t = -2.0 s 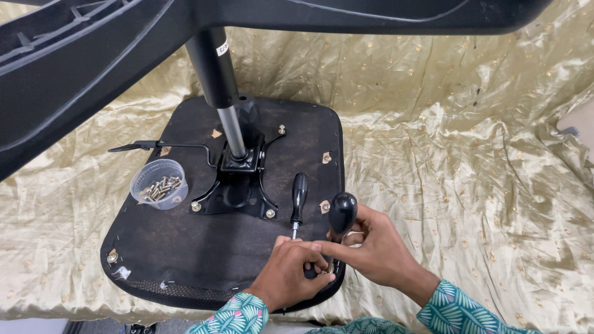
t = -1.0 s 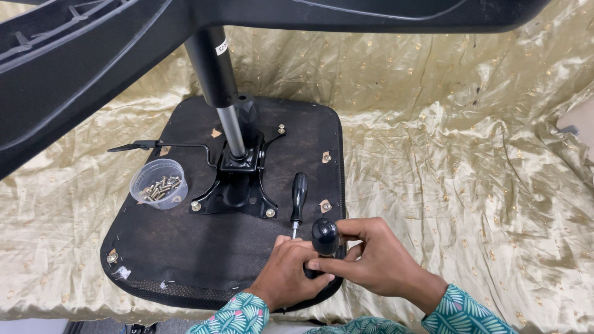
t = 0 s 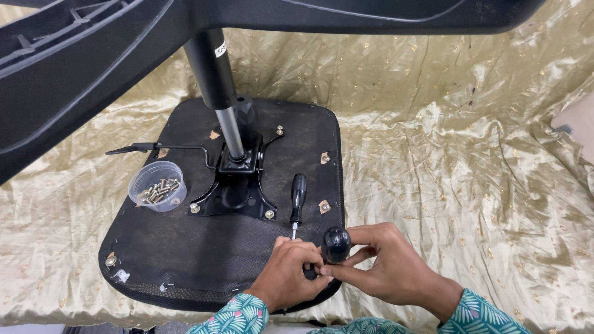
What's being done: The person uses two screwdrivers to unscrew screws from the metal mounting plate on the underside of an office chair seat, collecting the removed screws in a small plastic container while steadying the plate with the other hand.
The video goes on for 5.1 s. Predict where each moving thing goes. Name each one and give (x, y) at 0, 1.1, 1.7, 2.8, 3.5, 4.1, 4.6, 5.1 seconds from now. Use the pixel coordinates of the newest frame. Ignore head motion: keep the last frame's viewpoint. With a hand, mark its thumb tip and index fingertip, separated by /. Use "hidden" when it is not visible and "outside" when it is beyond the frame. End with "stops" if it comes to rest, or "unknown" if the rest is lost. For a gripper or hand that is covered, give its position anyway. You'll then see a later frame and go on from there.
shorter black-handled Phillips screwdriver: (335, 248) (354, 244) (335, 244) (334, 246) (340, 235) (350, 240) (344, 227) (336, 223)
left hand: (329, 281)/(317, 279) (331, 281)/(327, 275) (330, 281)/(328, 272) (327, 280)/(311, 278) (330, 280)/(321, 279) stops
right hand: (329, 271)/(321, 254) (333, 265)/(330, 249) (320, 267)/(312, 252) (323, 267)/(318, 251) (329, 259)/(322, 244) (323, 262)/(333, 253) (337, 253)/(330, 237) (324, 249)/(324, 227)

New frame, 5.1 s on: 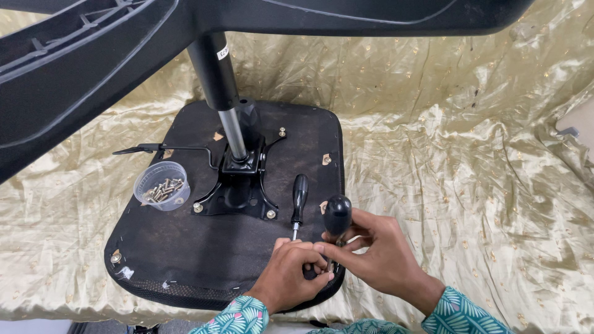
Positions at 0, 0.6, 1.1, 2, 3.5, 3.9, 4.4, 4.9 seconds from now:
shorter black-handled Phillips screwdriver: (337, 223) (297, 160) (273, 167) (261, 173) (285, 184) (269, 195) stops
left hand: (331, 279)/(322, 276) (280, 224)/(269, 205) (272, 215)/(266, 206) (272, 219)/(266, 210) (271, 216)/(270, 209) (275, 223)/(271, 206) (270, 222)/(266, 210) (269, 219)/(266, 210)
right hand: (324, 248)/(325, 226) (283, 178)/(283, 161) (263, 185)/(262, 170) (252, 190)/(258, 182) (280, 197)/(292, 198) (272, 208)/(281, 208) (269, 207)/(280, 212) (267, 207)/(275, 212)

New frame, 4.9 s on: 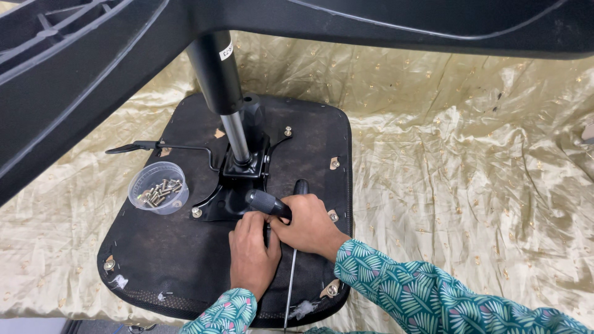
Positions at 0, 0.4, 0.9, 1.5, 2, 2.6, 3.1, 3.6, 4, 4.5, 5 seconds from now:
shorter black-handled Phillips screwdriver: (277, 208) (282, 209) (283, 175) (273, 186) (266, 178) (267, 179) (278, 181) (330, 166) (328, 192) (311, 197) (299, 240)
longer black-handled flathead screwdriver: (294, 253) (294, 253) (294, 253) (294, 253) (294, 253) (294, 253) (294, 253) (294, 253) (305, 196) (295, 195) (297, 183)
left hand: (274, 230)/(271, 220) (276, 227)/(272, 217) (281, 231)/(277, 218) (276, 227)/(270, 215) (276, 227)/(268, 220) (276, 228)/(270, 219) (277, 227)/(271, 218) (293, 217)/(283, 205) (310, 210)/(298, 180) (297, 199)/(279, 177) (298, 186)/(283, 155)
right hand: (272, 218)/(281, 223) (271, 215)/(280, 213) (260, 170)/(274, 182) (252, 179)/(266, 194) (263, 192)/(260, 178) (254, 199)/(267, 188) (256, 203)/(269, 190) (313, 172)/(323, 186) (312, 203)/(322, 212) (306, 203)/(321, 200) (290, 182)/(281, 198)

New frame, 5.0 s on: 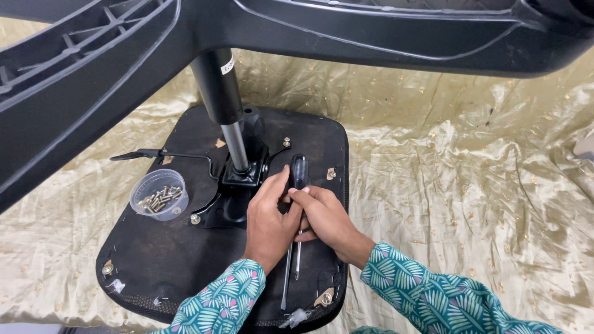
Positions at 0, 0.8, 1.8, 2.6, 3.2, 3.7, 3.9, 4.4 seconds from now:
longer black-handled flathead screwdriver: (297, 186) (299, 171) (291, 172) (272, 162) (262, 158) (270, 175) (274, 169) (268, 169)
left hand: (300, 193)/(286, 163) (271, 242)/(267, 223) (276, 234)/(271, 231) (276, 233)/(269, 230) (276, 233)/(271, 231) (277, 233)/(270, 232) stops
right hand: (293, 188)/(284, 204) (298, 169)/(291, 161) (289, 179)/(286, 171) (272, 182)/(280, 159) (261, 187)/(257, 168) (249, 197)/(270, 182) (258, 193)/(266, 174) (255, 191)/(273, 183)

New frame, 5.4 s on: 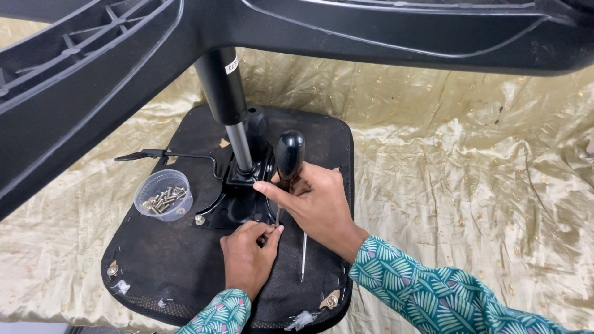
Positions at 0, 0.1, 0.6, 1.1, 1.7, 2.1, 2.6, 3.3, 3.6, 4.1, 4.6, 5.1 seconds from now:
longer black-handled flathead screwdriver: (288, 168) (288, 168) (277, 157) (298, 153) (277, 204) (279, 207) (280, 206) (296, 164) (300, 149) (293, 159) (291, 159) (283, 164)
left hand: (281, 231)/(274, 236) (281, 231)/(274, 236) (281, 230)/(271, 236) (282, 237)/(275, 222) (279, 237)/(276, 230) (278, 233)/(273, 231) (280, 236)/(280, 230) (280, 241)/(277, 227) (277, 243)/(277, 227) (280, 234)/(274, 225) stops
right hand: (262, 188)/(276, 185) (261, 188)/(275, 185) (268, 184)/(268, 169) (289, 164)/(290, 166) (280, 218)/(284, 217) (283, 222)/(285, 220) (281, 223)/(286, 221) (283, 170)/(283, 171) (287, 156)/(285, 155) (280, 165)/(279, 164) (278, 168)/(276, 166) (271, 177)/(269, 173)

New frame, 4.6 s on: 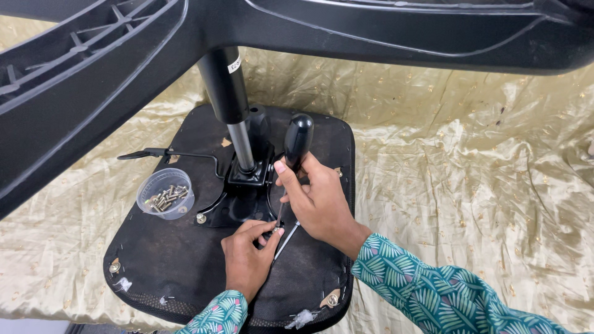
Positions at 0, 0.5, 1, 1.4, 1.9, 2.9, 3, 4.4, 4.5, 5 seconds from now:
longer black-handled flathead screwdriver: (292, 159) (285, 164) (275, 165) (272, 168) (296, 164) (276, 212) (276, 213) (185, 227) (180, 228) (121, 207)
left hand: (281, 231)/(275, 223) (281, 232)/(274, 224) (283, 233)/(275, 227) (284, 232)/(275, 228) (287, 253)/(281, 230) (273, 235)/(271, 227) (273, 236)/(270, 228) (164, 254)/(172, 240) (161, 258)/(168, 244) (151, 279)/(158, 261)
right hand: (280, 167)/(278, 165) (273, 176)/(271, 172) (264, 185)/(274, 178) (259, 183)/(274, 181) (274, 165)/(283, 174) (275, 228)/(286, 229) (276, 228)/(286, 228) (170, 241)/(188, 243) (165, 244)/(183, 247) (109, 204)/(109, 209)

